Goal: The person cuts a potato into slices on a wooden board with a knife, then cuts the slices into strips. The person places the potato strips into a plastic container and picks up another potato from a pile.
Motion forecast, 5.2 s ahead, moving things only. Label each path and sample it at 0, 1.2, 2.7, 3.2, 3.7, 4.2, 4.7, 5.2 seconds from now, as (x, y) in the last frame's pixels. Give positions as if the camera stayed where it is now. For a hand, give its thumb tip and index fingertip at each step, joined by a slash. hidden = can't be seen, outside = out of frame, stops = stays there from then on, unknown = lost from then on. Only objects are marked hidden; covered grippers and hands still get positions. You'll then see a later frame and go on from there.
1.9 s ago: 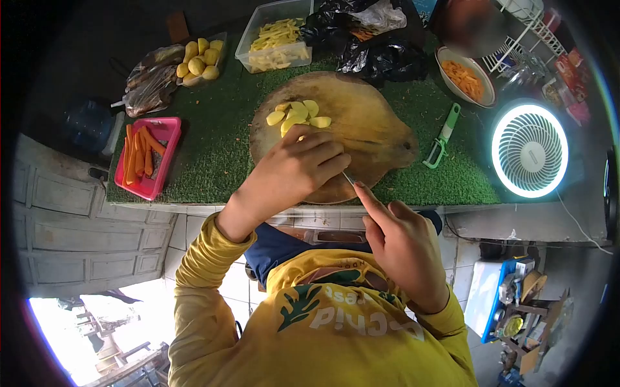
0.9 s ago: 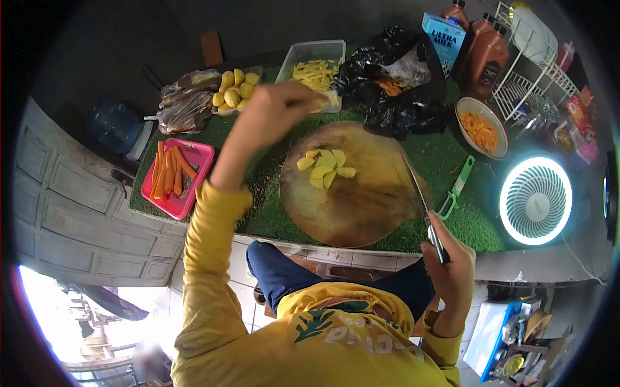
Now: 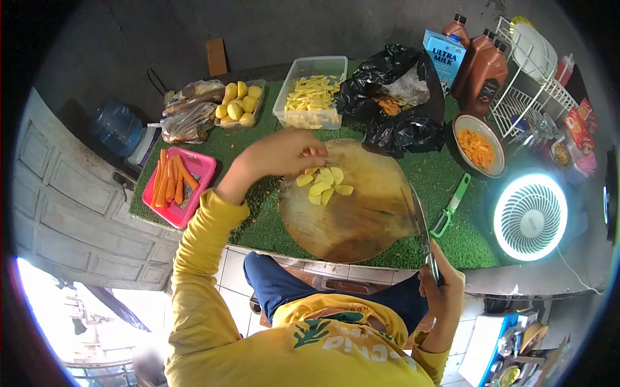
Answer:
kitchen knife: (424, 232) (406, 241) (363, 227) (369, 247) (397, 267) (427, 268) (443, 293) (435, 283)
thin potato slice: hidden (358, 211) hidden (358, 217) (362, 224) (360, 216) hidden hidden
left hand: (319, 164)/(322, 153) (363, 224)/(367, 201) (351, 222)/(349, 207) (355, 230)/(372, 214) (344, 222)/(361, 215) (344, 214)/(357, 206) (315, 75)/(311, 75) (313, 136)/(319, 132)
right hand: (421, 273)/(428, 244) (406, 284)/(417, 251) (364, 271)/(376, 232) (371, 271)/(373, 237) (420, 307)/(411, 279) (439, 312)/(440, 277) stops

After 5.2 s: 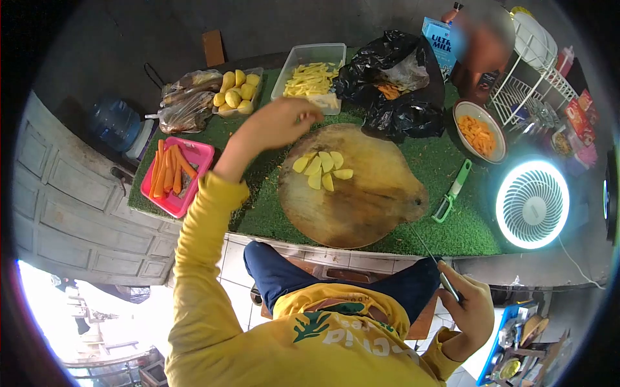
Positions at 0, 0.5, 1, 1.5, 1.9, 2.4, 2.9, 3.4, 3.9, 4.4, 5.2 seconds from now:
kitchen knife: (438, 269) (425, 257) (424, 244) (381, 232) (374, 231) (374, 221) (367, 215) (358, 215) (371, 230) (440, 241) (449, 252)
oval potato slice: (300, 164) (304, 160) (348, 222) (358, 208) (359, 208) (358, 207) (357, 206) (357, 199) hidden hidden hidden
left hand: (312, 120)/(318, 116) (305, 166)/(312, 151) (341, 232)/(352, 214) (352, 218)/(352, 203) (351, 216)/(350, 201) (351, 215)/(349, 200) (350, 215)/(349, 200) (347, 214)/(347, 204) (346, 225)/(367, 208) (342, 220)/(361, 209) (315, 76)/(322, 71)
right hand: (439, 296)/(443, 262) (434, 296)/(436, 259) (428, 283)/(433, 251) (380, 277)/(393, 236) (378, 278)/(382, 240) (373, 270)/(386, 228) (368, 259)/(380, 220) (363, 261)/(371, 222) (390, 269)/(380, 237) (447, 283)/(447, 248) (447, 282)/(455, 247)

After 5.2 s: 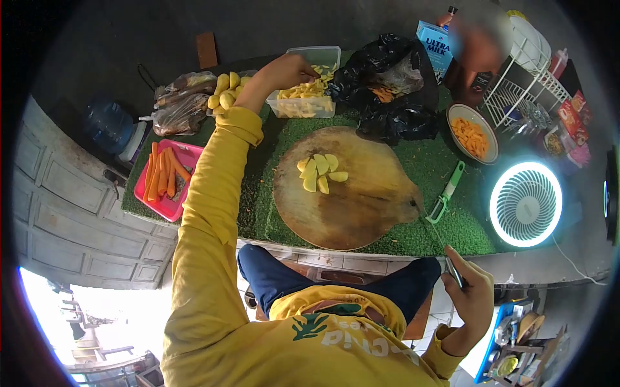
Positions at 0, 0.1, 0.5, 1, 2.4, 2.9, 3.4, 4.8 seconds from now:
kitchen knife: (444, 252) (443, 251) (433, 244) (429, 241) (411, 242) (379, 240) (368, 230) (356, 227)
long potato slice: (309, 168) (309, 168) (309, 168) (307, 169) (349, 196) (338, 215) (348, 210) (351, 208)
left hand: (310, 78)/(317, 74) (311, 78)/(317, 73) (309, 95)/(314, 85) (304, 179)/(315, 163) (350, 199)/(355, 189) (327, 222)/(327, 214) (342, 221)/(338, 202) (338, 221)/(337, 204)
right hand: (443, 282)/(450, 247) (442, 279)/(448, 245) (438, 280)/(442, 245) (434, 280)/(439, 245) (413, 282)/(419, 251) (381, 279)/(388, 246) (371, 269)/(375, 237) (363, 272)/(367, 232)

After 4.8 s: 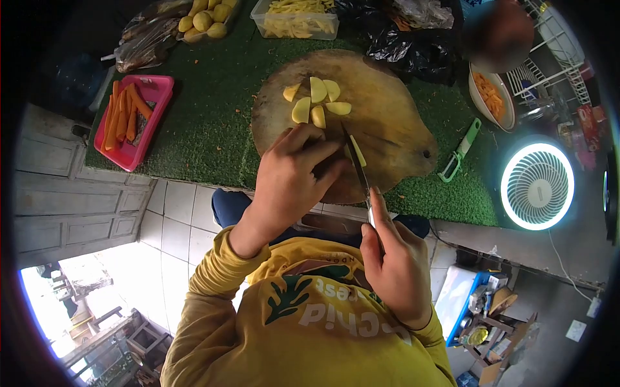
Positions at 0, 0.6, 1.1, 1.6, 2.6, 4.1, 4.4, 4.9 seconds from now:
kitchen knife: (361, 176) (376, 203) (440, 224) (439, 220) (468, 127) (483, 193) (464, 198) (457, 194)
long potato slice: (355, 151) (356, 152) (354, 158) (355, 160) (414, 143) hidden hidden hidden
left hand: (336, 165)/(336, 143) (338, 163)/(346, 136) (343, 158)/(353, 147) (345, 164)/(355, 151) (411, 160)/(404, 150) outside (326, 65)/(330, 54) (341, 121)/(347, 102)
right hand: (364, 235)/(376, 185) (389, 267)/(398, 221) (434, 272)/(448, 235) (434, 268)/(448, 228) (431, 155)/(471, 107) (464, 212)/(482, 187) (451, 216)/(442, 213) (447, 215)/(436, 214)

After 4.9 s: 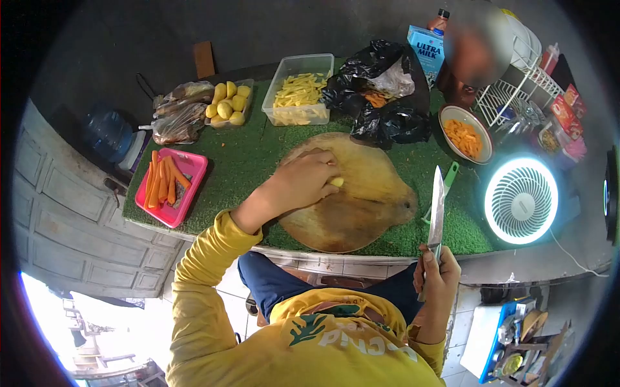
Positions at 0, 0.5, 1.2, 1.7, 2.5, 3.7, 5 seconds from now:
kitchen knife: (435, 230) (377, 214) (355, 211) (363, 206) (370, 234) (430, 252) (424, 253)
small half-moon potato slice: (336, 182) (343, 196) (345, 195) (347, 195) (362, 213) (353, 203) hidden
left hand: (335, 190)/(339, 175) (337, 200)/(340, 191) (341, 203)/(339, 194) (340, 198)/(346, 182) (344, 220)/(362, 211) (341, 203)/(352, 196) (312, 180)/(322, 160)
right hand: (428, 249)/(421, 251) (378, 260)/(389, 225) (354, 263)/(367, 218) (364, 253)/(377, 211) (390, 267)/(380, 235) (438, 291)/(441, 255) (431, 289)/(433, 254)

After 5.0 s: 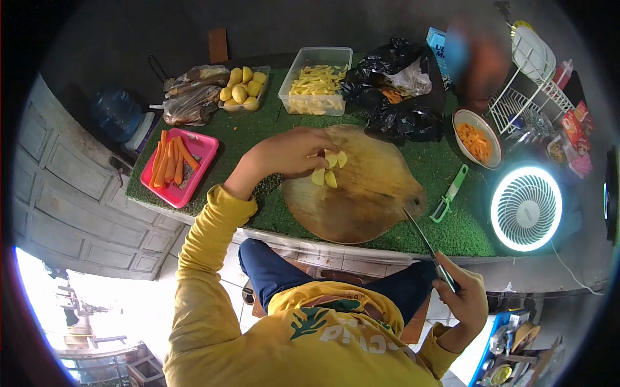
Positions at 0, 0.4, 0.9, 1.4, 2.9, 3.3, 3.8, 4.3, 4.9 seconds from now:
kitchen knife: (430, 251) (404, 223) (369, 209) (368, 210) (366, 206) (365, 208) (366, 206) (369, 215) (428, 249)
wide half-moon potato slice: (318, 176) (339, 184) (357, 189) stops
left hand: (325, 169)/(336, 151) (336, 192)/(338, 178) (349, 197)/(350, 184) (349, 196)/(349, 186) (346, 196)/(347, 189) (345, 196)/(345, 189) (346, 196)/(347, 188) (347, 196)/(365, 185) (343, 191)/(358, 180)
right hand: (435, 287)/(439, 253) (403, 263)/(410, 231) (368, 252)/(380, 216) (371, 256)/(376, 224) (367, 254)/(377, 213) (367, 255)/(375, 214) (369, 256)/(377, 213) (372, 250)/(375, 213) (434, 290)/(437, 250)

